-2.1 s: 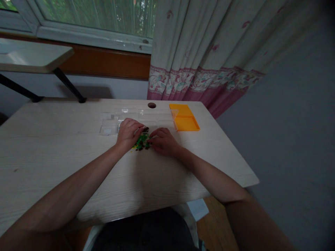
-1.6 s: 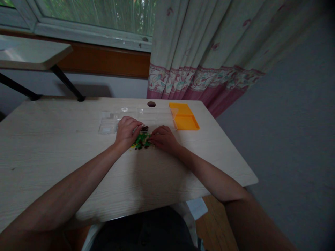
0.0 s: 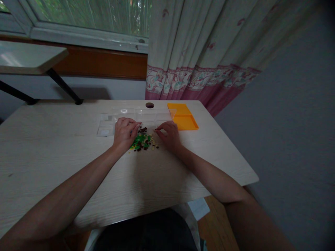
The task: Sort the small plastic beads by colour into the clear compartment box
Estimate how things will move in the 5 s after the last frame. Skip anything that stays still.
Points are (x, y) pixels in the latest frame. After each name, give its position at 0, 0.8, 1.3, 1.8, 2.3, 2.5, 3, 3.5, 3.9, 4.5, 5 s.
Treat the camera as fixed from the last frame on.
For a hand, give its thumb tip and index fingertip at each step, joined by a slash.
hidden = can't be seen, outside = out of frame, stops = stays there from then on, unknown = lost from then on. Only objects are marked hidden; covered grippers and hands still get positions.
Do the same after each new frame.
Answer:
small dark brown bead: hidden hidden hidden hidden hidden hidden hidden (147, 137) (147, 136) (156, 127) hidden
left hand: (139, 126)/(141, 124) (146, 136)/(147, 136) (151, 150)/(148, 143) (150, 147)/(150, 141) (150, 147)/(150, 143) (150, 145)/(149, 143) (150, 141)/(148, 140) (146, 132)/(145, 134) (146, 134)/(145, 137) (140, 127)/(140, 132) (148, 141)/(146, 139)
right hand: (154, 130)/(157, 131) (156, 126)/(158, 128) (156, 126)/(157, 126) (156, 126)/(155, 125) (156, 126)/(155, 126) (156, 126)/(155, 126) (156, 127)/(155, 127) (147, 140)/(148, 136) (147, 142)/(146, 139) (156, 126)/(157, 127) (155, 126)/(157, 126)

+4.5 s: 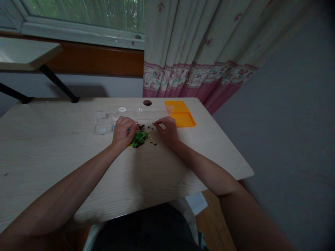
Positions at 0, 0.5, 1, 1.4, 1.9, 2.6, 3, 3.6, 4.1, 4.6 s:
left hand: (138, 124)/(138, 129) (146, 138)/(144, 137) (148, 144)/(144, 138) (147, 143)/(145, 138) (147, 140)/(147, 140) (132, 119)/(132, 120) (138, 123)/(138, 121) (139, 124)/(135, 125) (139, 125)/(139, 124) (138, 125)/(140, 122)
right hand: (154, 123)/(155, 125) (153, 123)/(154, 124) (152, 124)/(152, 122) (153, 123)/(153, 124) (153, 123)/(153, 124) (152, 125)/(152, 126) (152, 126)/(150, 127) (146, 139)/(144, 137) (146, 138)/(145, 137) (149, 133)/(147, 133)

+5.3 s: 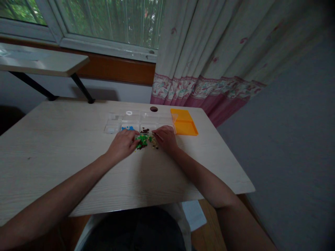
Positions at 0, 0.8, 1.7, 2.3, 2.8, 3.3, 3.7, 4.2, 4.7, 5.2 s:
small dark brown bead: hidden hidden hidden hidden (140, 143) (140, 143) (141, 146) (143, 146) (158, 129) hidden
left hand: (139, 140)/(139, 135) (140, 143)/(140, 143) (138, 137)/(137, 136) (136, 138)/(134, 149) (139, 141)/(137, 150) (140, 141)/(135, 150) (141, 142)/(140, 152) (141, 142)/(139, 151) (138, 142)/(137, 139) (140, 144)/(141, 142)
right hand: (154, 134)/(152, 132) (154, 133)/(153, 132) (158, 131)/(157, 132) (157, 130)/(156, 129) (158, 130)/(155, 128) (155, 134)/(152, 134) (141, 150)/(142, 148) (143, 148)/(145, 148) (159, 130)/(158, 132) (156, 130)/(156, 133)

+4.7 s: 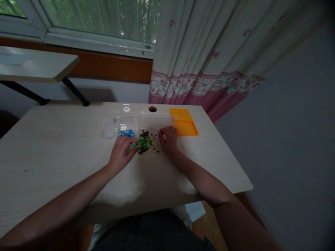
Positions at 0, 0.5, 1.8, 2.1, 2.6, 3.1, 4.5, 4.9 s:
left hand: (138, 146)/(136, 143) (140, 148)/(141, 145) (135, 141)/(133, 149) (138, 134)/(138, 144) (137, 138)/(136, 147) (130, 135)/(129, 142) (140, 143)/(137, 147) (138, 141)/(136, 146)
right hand: (159, 132)/(158, 135) (156, 133)/(156, 135) (155, 133)/(154, 134) (150, 135)/(150, 135) (140, 143)/(139, 140) (154, 132)/(154, 133) stops

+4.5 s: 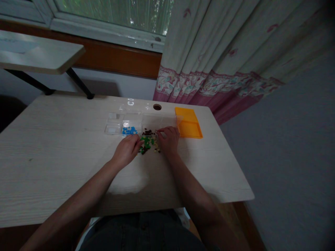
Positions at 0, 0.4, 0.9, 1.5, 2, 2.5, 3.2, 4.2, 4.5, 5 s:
small dark brown bead: hidden (141, 140) (142, 140) (143, 140) (159, 129) hidden hidden hidden hidden hidden
left hand: (142, 141)/(139, 146) (141, 140)/(138, 145) (141, 140)/(139, 146) (139, 138)/(135, 147) (143, 146)/(143, 143) (145, 149)/(145, 145) (142, 141)/(141, 143) (142, 139)/(138, 146) stops
right hand: (158, 131)/(158, 131) (157, 132)/(157, 132) (144, 145)/(140, 140) (145, 142)/(143, 142) (160, 130)/(159, 130) (159, 131)/(158, 130) (159, 131)/(158, 130) (141, 146)/(140, 143) stops

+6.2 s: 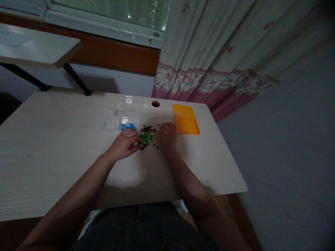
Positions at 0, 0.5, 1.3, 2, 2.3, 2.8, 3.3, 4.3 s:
small dark brown bead: hidden hidden hidden (139, 134) (140, 135) (140, 135) (156, 125) hidden
left hand: (142, 145)/(142, 144) (143, 152)/(142, 147) (144, 148)/(143, 145) (138, 133)/(135, 138) (139, 133)/(136, 139) (139, 134)/(138, 139) (135, 131)/(135, 136) (135, 131)/(134, 137)
right hand: (161, 125)/(158, 125) (161, 125)/(158, 124) (162, 125)/(158, 124) (146, 136)/(144, 135) (141, 140)/(139, 137) (142, 139)/(138, 136) (158, 127)/(157, 125) (159, 127)/(159, 127)

